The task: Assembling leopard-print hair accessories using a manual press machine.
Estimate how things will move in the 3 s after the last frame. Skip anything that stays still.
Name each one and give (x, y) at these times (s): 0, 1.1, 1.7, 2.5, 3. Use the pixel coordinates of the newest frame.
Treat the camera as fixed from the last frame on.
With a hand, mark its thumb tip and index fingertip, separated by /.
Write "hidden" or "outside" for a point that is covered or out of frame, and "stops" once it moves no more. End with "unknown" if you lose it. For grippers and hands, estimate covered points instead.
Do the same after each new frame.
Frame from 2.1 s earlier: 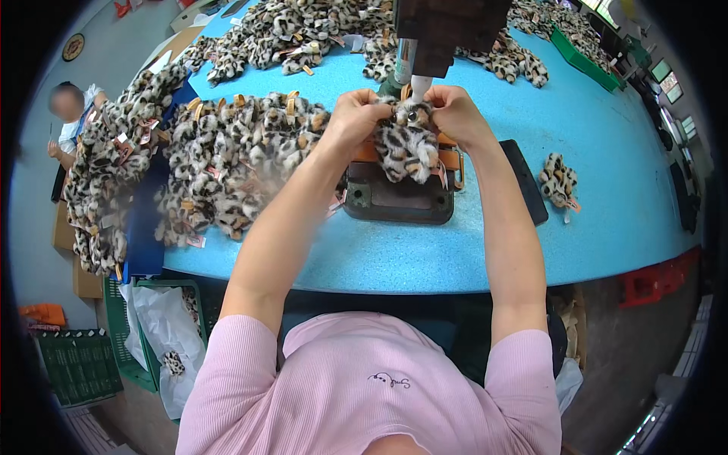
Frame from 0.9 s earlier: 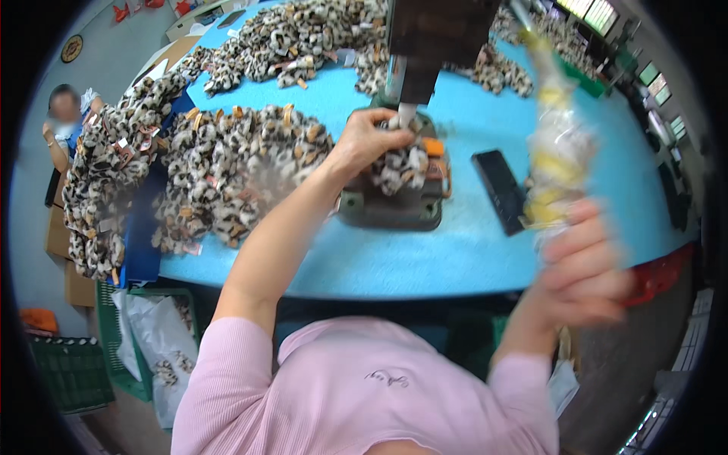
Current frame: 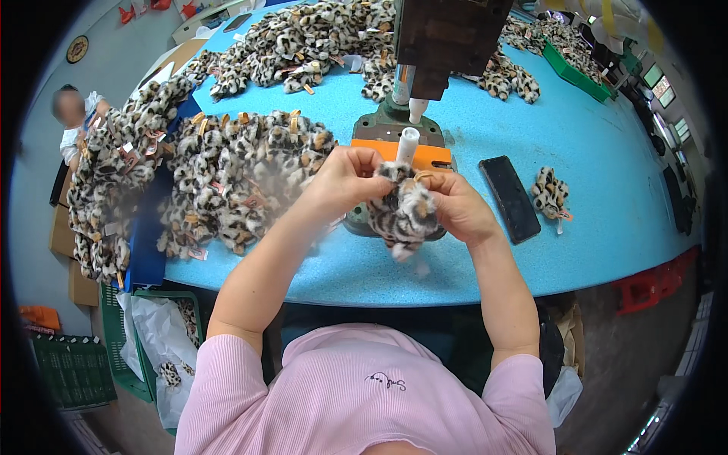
leopard-print plush piece: (404, 208) (406, 158) stops
left hand: (394, 185)/(383, 184) (400, 140)/(401, 138) (397, 145)/(397, 145) stops
right hand: (420, 185)/(413, 188) (414, 142)/(414, 143) (452, 141)/(456, 133) (415, 121)/(411, 124) (456, 113)/(448, 101)

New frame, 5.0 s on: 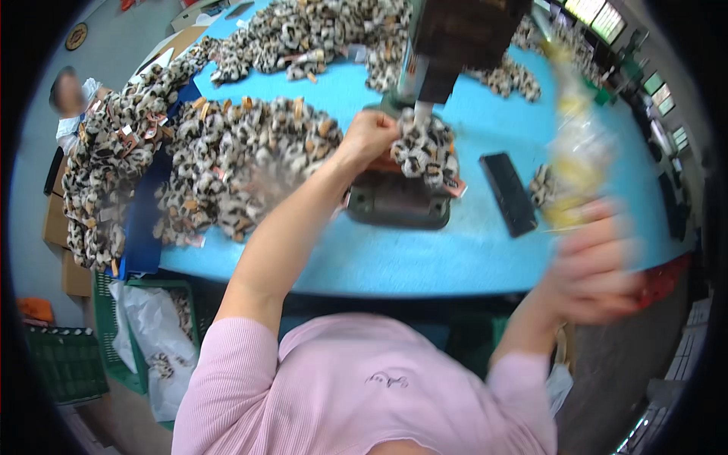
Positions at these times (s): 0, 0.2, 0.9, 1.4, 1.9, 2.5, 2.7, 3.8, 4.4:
leopard-print plush piece: (424, 149) (444, 154) hidden hidden hidden hidden hidden hidden hidden
leopard-print plush piece: hidden hidden (412, 77) (412, 77) (409, 77) (384, 178) (401, 212) (425, 157) (458, 169)
left hand: (406, 131)/(404, 135) (409, 130)/(407, 131) (318, 75)/(309, 58) (402, 68)/(399, 70) (400, 85)/(393, 82) (373, 181)/(377, 170) (402, 182)/(410, 179) (410, 122)/(407, 124) (471, 146)/(468, 135)
right hand: (650, 269)/(623, 253) (638, 222)/(608, 191) (465, 212)/(468, 203) (475, 233)/(478, 226) (469, 264)/(472, 257) (404, 181)/(410, 160) (448, 177)/(421, 179) (431, 145)/(440, 143) unknown

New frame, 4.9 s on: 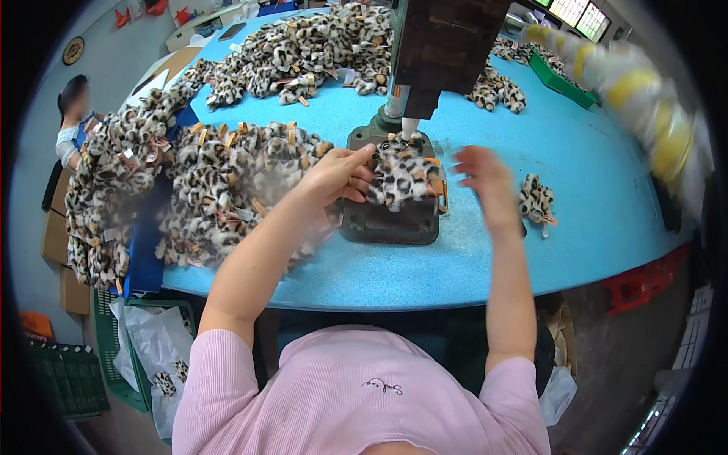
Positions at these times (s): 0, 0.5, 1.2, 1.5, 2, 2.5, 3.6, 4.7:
leopard-print plush piece: (404, 173) (393, 206) (401, 193) (400, 171) (398, 167) (395, 170) (414, 160) (409, 168)
left hand: (374, 146)/(372, 160) (385, 176)/(376, 176) (382, 175)/(373, 165) (381, 143)/(383, 138) (384, 147)/(381, 143) (385, 155)/(389, 154) (387, 147)/(383, 149) (386, 147)/(386, 140)
right hand: (484, 157)/(469, 152) (425, 173)/(408, 172) (415, 173)/(418, 169) (417, 153)/(415, 146) (404, 153)/(402, 146) (412, 167)/(415, 161) (430, 143)/(424, 134) (414, 130)/(415, 132)

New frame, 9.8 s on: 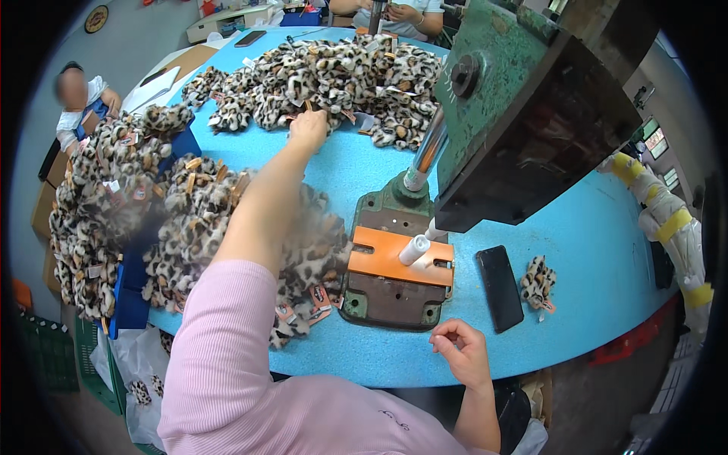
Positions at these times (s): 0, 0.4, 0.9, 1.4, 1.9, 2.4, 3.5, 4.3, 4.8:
leopard-print plush piece: (325, 190) (302, 152) stops
leopard-print plush piece: (318, 116) (332, 116) (401, 368) (418, 356) (429, 297) (424, 284) (422, 312) (425, 313) (421, 309)
press lever wrapped in white and yellow tape: (668, 218) (668, 218) (668, 218) (668, 218) (668, 218) (668, 218) (668, 218) (600, 262) (574, 275)
left hand: (321, 127)/(320, 124) (317, 112)/(315, 113) (365, 310)/(371, 254) (402, 299)/(395, 294) (410, 219)/(391, 222) (401, 223)/(392, 226) (428, 259)/(428, 238) (424, 259)/(423, 237) (417, 255)/(409, 236)
right hand: (435, 338)/(436, 337) (418, 335)/(420, 332) (409, 309)/(403, 287) (428, 314)/(423, 310) (433, 232)/(433, 226) (418, 240)/(420, 233) (434, 217)/(426, 218) (499, 200)/(486, 192) (597, 414)/(577, 394)

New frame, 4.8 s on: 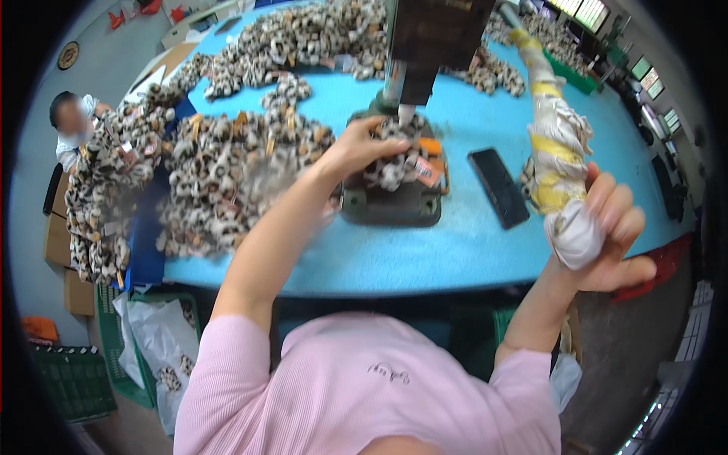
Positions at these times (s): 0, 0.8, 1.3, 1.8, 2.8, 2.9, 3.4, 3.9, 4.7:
leopard-print plush piece: (397, 154) (392, 174) (402, 188) (396, 151) (396, 158) (396, 158) (398, 156) (393, 156) (403, 149)
press lever wrapped in white and yellow tape: (557, 148) (597, 23) (597, 23) (597, 23) (597, 23) (597, 23) (597, 23) (565, 126) (605, 24)
left hand: (400, 147)/(392, 140) (383, 137)/(396, 131) (384, 167)/(374, 168) (376, 123)/(380, 123) (384, 148)/(384, 146) (380, 148)/(383, 144) (388, 149)/(387, 146) (381, 149)/(383, 150) (389, 132)/(387, 131)
right hand: (626, 253)/(592, 227) (408, 187)/(408, 177) (416, 167)/(413, 173) (415, 135)/(415, 128) (414, 131)/(414, 129) (411, 125)/(410, 128) (407, 120)/(408, 128) (622, 286)/(598, 263) (426, 119)/(423, 117)

